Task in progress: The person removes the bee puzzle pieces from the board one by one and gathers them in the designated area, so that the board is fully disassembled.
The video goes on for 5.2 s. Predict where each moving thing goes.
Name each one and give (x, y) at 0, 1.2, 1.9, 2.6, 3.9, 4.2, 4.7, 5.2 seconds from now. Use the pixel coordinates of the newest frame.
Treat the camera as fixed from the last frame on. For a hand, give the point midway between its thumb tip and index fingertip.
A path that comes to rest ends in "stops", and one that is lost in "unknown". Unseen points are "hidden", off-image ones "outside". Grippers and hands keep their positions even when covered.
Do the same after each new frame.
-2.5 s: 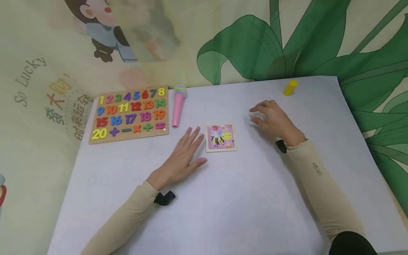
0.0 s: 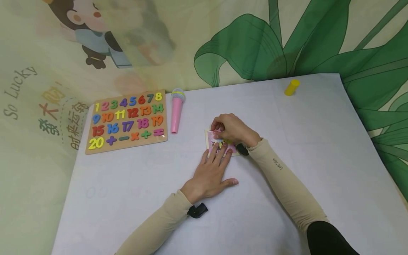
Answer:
pink corner puzzle piece: (213, 135) (213, 134) (213, 135) (210, 134) (244, 117) (254, 114) stops
right hand: (213, 134) (214, 135) (213, 135) (211, 132) (247, 114) (257, 111) stops

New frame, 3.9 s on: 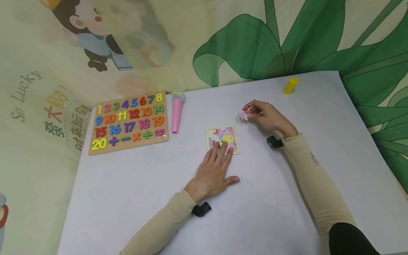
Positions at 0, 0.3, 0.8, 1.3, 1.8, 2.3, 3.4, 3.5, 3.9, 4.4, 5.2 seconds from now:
pink corner puzzle piece: (244, 115) (253, 112) (256, 112) (256, 112) (256, 112) hidden (256, 112) stops
right hand: (247, 113) (256, 110) (259, 109) (259, 111) (259, 111) (248, 114) (222, 132) stops

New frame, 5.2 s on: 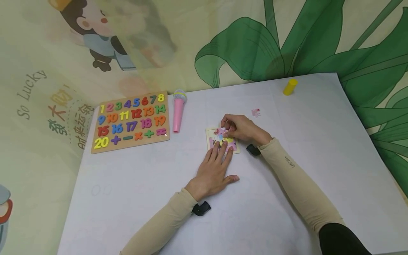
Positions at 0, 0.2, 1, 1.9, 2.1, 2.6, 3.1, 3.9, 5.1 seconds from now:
pink and red edge puzzle piece: (222, 131) (222, 131) (221, 132) (222, 132) (222, 130) (233, 123) (247, 118) (268, 110) (267, 111)
right hand: (222, 132) (222, 132) (222, 133) (222, 132) (223, 130) (234, 124) (248, 118) (270, 110) (269, 110)

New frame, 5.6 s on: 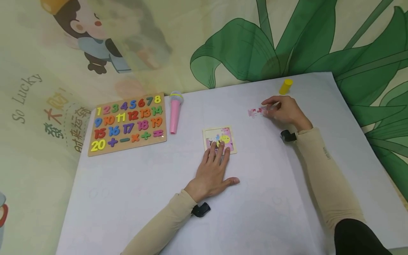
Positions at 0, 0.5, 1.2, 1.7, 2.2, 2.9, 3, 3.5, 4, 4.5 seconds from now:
pink and yellow corner puzzle piece: (226, 132) (226, 132) (226, 133) (226, 131) (226, 131) (226, 131) (227, 131) (232, 127) (247, 120) (268, 111)
right hand: (263, 109) (233, 127) (228, 133) (229, 133) (227, 133) (226, 133) (226, 133) (233, 127) (249, 119) (269, 110)

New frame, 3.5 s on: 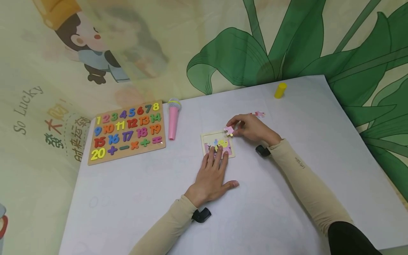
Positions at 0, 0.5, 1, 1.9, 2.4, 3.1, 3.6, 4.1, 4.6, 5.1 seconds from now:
pink and yellow corner puzzle piece: (229, 131) (244, 124) (264, 114) (273, 111) (271, 113) stops
right hand: (230, 131) (246, 123) (265, 113) (275, 110) (273, 111) (273, 110) (260, 110) (230, 126) (213, 140) (211, 142)

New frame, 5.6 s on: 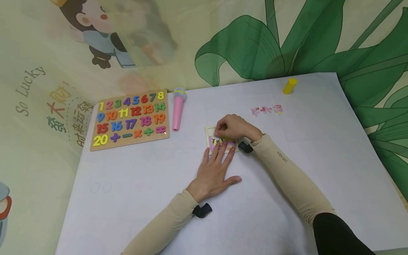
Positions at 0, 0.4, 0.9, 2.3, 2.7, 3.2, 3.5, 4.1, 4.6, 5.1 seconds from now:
pink puzzle piece with bee tail: (213, 140) (212, 140) (213, 140) (213, 139) (213, 135) (218, 129) (225, 126) (239, 122) (252, 121) (258, 123)
right hand: (216, 135) (216, 136) (216, 136) (215, 138) (215, 135) (220, 128) (225, 126) (240, 122) (254, 120) (260, 123)

